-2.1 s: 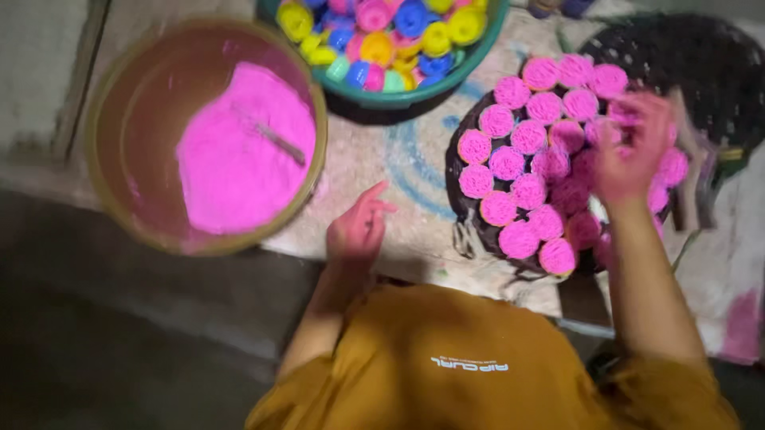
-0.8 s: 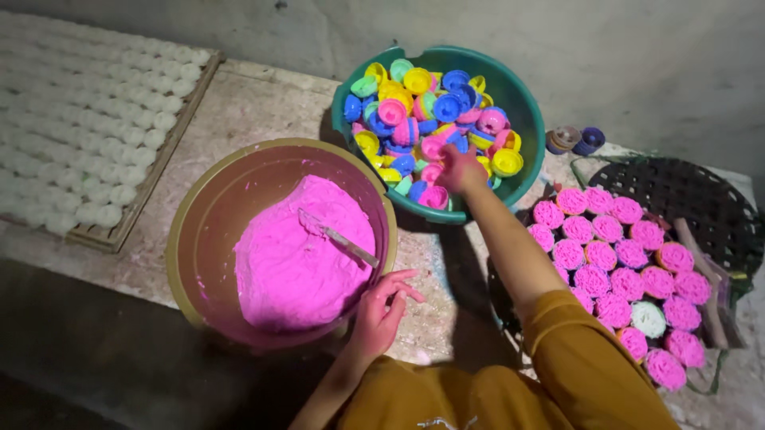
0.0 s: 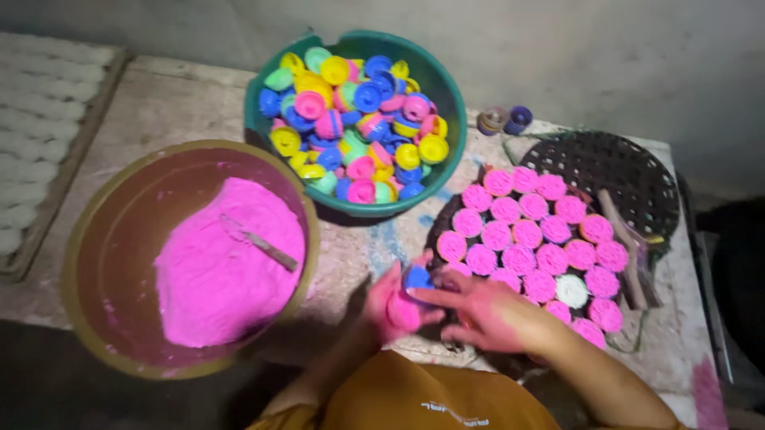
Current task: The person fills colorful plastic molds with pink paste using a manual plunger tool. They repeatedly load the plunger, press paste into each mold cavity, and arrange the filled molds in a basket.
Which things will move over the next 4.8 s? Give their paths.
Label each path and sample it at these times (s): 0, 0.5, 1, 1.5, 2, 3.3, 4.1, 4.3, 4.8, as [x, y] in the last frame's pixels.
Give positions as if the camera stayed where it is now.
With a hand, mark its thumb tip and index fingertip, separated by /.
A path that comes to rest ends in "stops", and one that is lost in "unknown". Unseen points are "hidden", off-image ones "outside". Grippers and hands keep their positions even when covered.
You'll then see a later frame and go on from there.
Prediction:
yellow plastic mold: hidden [506, 211] [482, 228] [473, 234] stops
blue plastic mold: [417, 281] [415, 280] [409, 273] [462, 289] [471, 278] stops
pink plastic mold: [404, 312] [401, 303] [395, 297] [432, 305] [438, 273] hidden [505, 299] stops
yellow plastic mold: hidden hidden hidden hidden hidden hidden [506, 183] [519, 185] [523, 185]
pink plastic mold: hidden hidden hidden hidden hidden hidden [436, 146] [457, 155] [540, 179]
pink plastic mold: hidden hidden hidden hidden hidden hidden hidden [540, 163] [558, 185]
left hand: [393, 258]/[427, 249] [403, 268]/[422, 259] [393, 263]/[413, 259] [444, 265]/[466, 263] [443, 245]/[460, 227] [378, 182]/[367, 157] [446, 159]/[442, 142] [469, 168]/[463, 154] [548, 196]/[542, 161]
right hand: [452, 328]/[424, 293] [493, 222]/[505, 196] [478, 244]/[484, 202] [475, 268]/[465, 256] [480, 273]/[480, 251] [382, 165]/[387, 157] [499, 200]/[517, 163] [520, 184]/[544, 154] [552, 173]/[552, 165]

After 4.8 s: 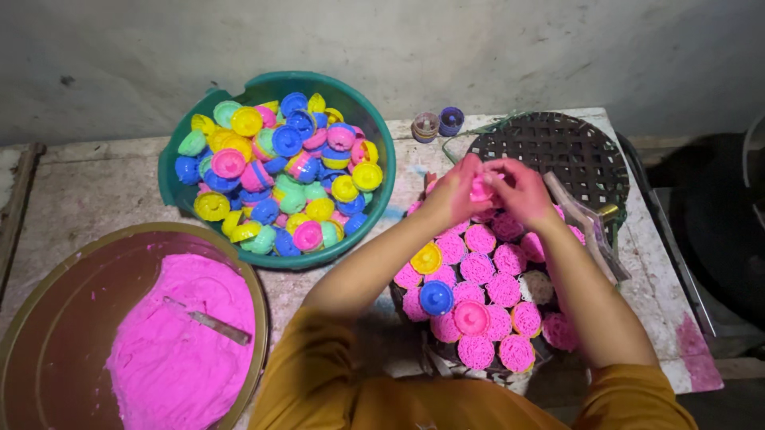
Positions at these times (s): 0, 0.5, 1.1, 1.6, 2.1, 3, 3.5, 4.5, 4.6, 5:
yellow plastic mold: [464, 198] [468, 199] [468, 199] [468, 199] [468, 199] [468, 199] [468, 199] [468, 199] [468, 199] [457, 184]
pink plastic mold: [480, 186] [497, 193] stops
pink plastic mold: [503, 186] [524, 203] [547, 217] [536, 215] [535, 226] [536, 219] stops
yellow plastic mold: hidden hidden hidden hidden [336, 154] [465, 223] [474, 220] stops
blue plastic mold: hidden hidden hidden hidden hidden [476, 218] [462, 254] [467, 250] stops
blue plastic mold: hidden hidden hidden hidden [347, 182] [396, 297] [424, 289] [465, 281] stops
left hand: [491, 204]/[476, 170] [455, 177]/[454, 172] [408, 156]/[407, 143] [353, 177]/[350, 144] [345, 180]/[338, 145] [388, 292]/[391, 258] [419, 284]/[423, 272] [441, 306]/[440, 262] [450, 301]/[446, 259] [450, 297]/[445, 252]
right hand: [491, 178]/[490, 169] [540, 198]/[541, 185] [550, 205]/[555, 196] [548, 208]/[553, 200] [525, 220]/[529, 209] [480, 239]/[483, 230] [477, 276]/[469, 258] [482, 266]/[486, 258] [480, 232]/[482, 226] [461, 191]/[461, 184]

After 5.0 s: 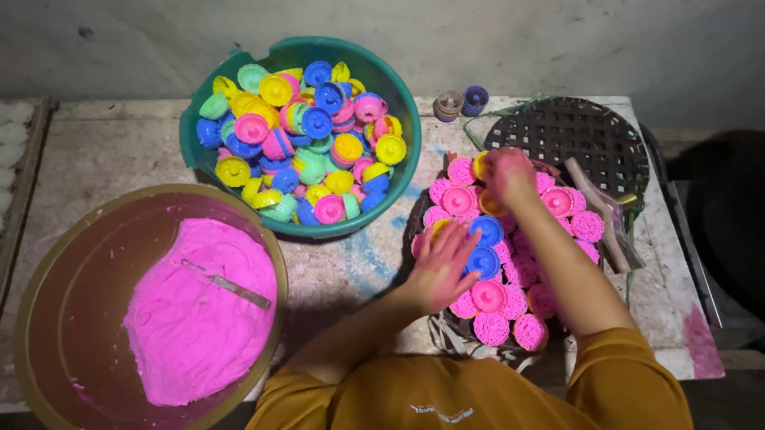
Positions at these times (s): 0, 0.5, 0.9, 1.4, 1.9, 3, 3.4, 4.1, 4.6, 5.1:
pink plastic mold: hidden hidden hidden [502, 257] [526, 328] stops
yellow plastic mold: hidden hidden hidden [522, 258] [546, 334] [529, 255] stops
blue plastic mold: hidden hidden [359, 133] [492, 273] [501, 283] [505, 277] [538, 222] [529, 222] stops
left hand: [479, 275]/[477, 229] [384, 163]/[377, 132] [372, 150]/[363, 114] [491, 284]/[519, 220] [501, 305]/[513, 264] [503, 298]/[504, 250] [524, 305]/[526, 250] [519, 296]/[520, 245] [485, 272]/[481, 229] [386, 215]/[373, 182]
right hand: [488, 172]/[488, 165] [503, 176]/[498, 159] [500, 218]/[496, 202] [505, 278]/[506, 235] [535, 356]/[539, 310] [519, 280]/[522, 258] [547, 217]/[550, 203] [566, 202]/[572, 201] [548, 196]/[552, 181] [444, 163]/[424, 169]

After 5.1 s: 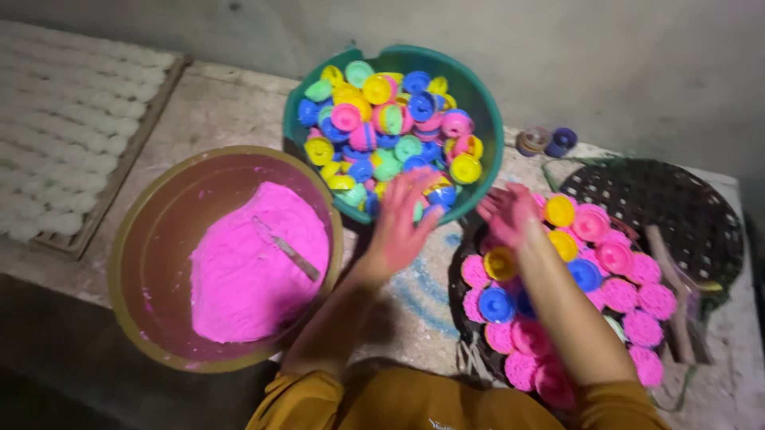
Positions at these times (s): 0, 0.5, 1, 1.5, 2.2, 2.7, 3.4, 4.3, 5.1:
green plastic mold: hidden hidden [583, 181] [635, 248] [647, 253] stops
yellow plastic mold: hidden hidden [601, 182] [650, 252] [601, 268] [613, 273] stops
blue plastic mold: hidden hidden hidden [409, 129] [451, 240] [549, 314] [611, 310] [605, 306] [605, 306]
green plastic mold: hidden hidden [370, 104] [400, 107] [440, 215] [558, 283] [591, 293] [615, 357] [645, 281]
yellow plastic mold: hidden hidden hidden hidden hidden hidden hidden [600, 350] [630, 317]
left hand: [439, 210]/[435, 176] [387, 112]/[388, 87] [384, 117]/[373, 89] [405, 112]/[401, 89] [451, 231]/[452, 198] [567, 303]/[577, 264] [597, 319]/[603, 267] [619, 334]/[634, 285] [601, 344]/[609, 288]
right hand: [502, 180]/[479, 183] [436, 160]/[438, 142] [576, 196]/[589, 166] [630, 265]/[660, 232] [588, 291]/[614, 247] [564, 313]/[549, 300] [620, 332]/[619, 319] [630, 358]/[632, 350] [667, 281]/[676, 273]

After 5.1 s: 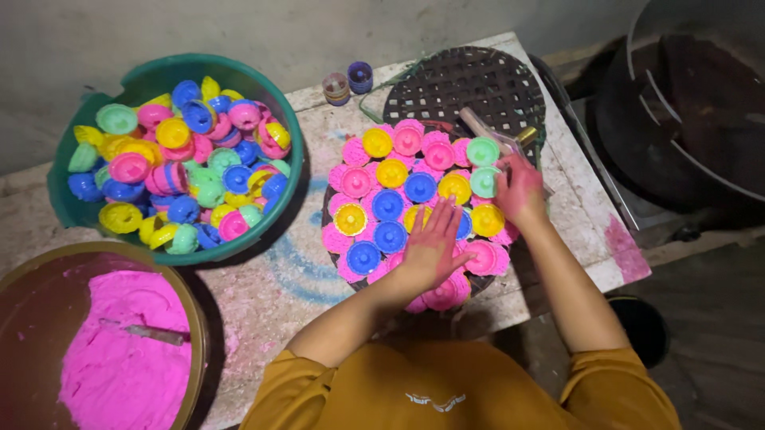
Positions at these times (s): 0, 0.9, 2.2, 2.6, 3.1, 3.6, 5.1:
wooden plunger press with brass nozzle: [502, 141] [502, 141] [319, 330] outside outside outside outside
flat paste spatula: [148, 332] [148, 332] [148, 332] [148, 332] [148, 332] [148, 332] [114, 388]
left hand: [474, 256]/[457, 205] [358, 257]/[337, 223] [302, 359]/[258, 316] outside outside outside outside
right hand: [499, 172]/[501, 162] [484, 185]/[482, 173] [434, 276]/[417, 249] outside outside [3, 396]/outside [139, 376]/[120, 367]

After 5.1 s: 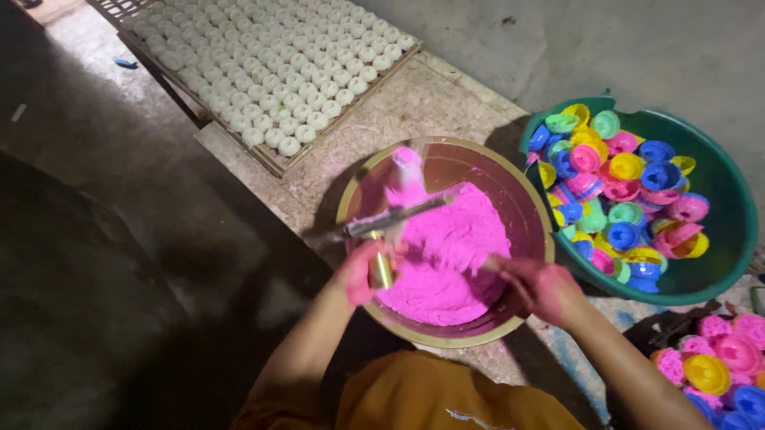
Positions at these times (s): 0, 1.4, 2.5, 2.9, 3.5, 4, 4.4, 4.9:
wooden plunger press with brass nozzle: [398, 221] [412, 252] [399, 235] [404, 233] [393, 202] [399, 187] [378, 161] [675, 378]
flat paste spatula: [472, 260] [444, 264] [448, 251] [442, 239] [428, 233] [439, 229] [437, 236] [496, 244]
left hand: [386, 246]/[396, 242] [429, 259]/[431, 226] [414, 232]/[406, 202] [422, 236]/[412, 188] [402, 198]/[380, 168] [407, 194]/[378, 156] [395, 190]/[394, 180] [607, 418]/[639, 390]
right hand: [509, 278]/[498, 257] [484, 292]/[482, 282] [498, 286]/[493, 274] [494, 265]/[486, 254] [455, 262]/[443, 227] [458, 254]/[453, 229] [466, 260]/[456, 236] outside

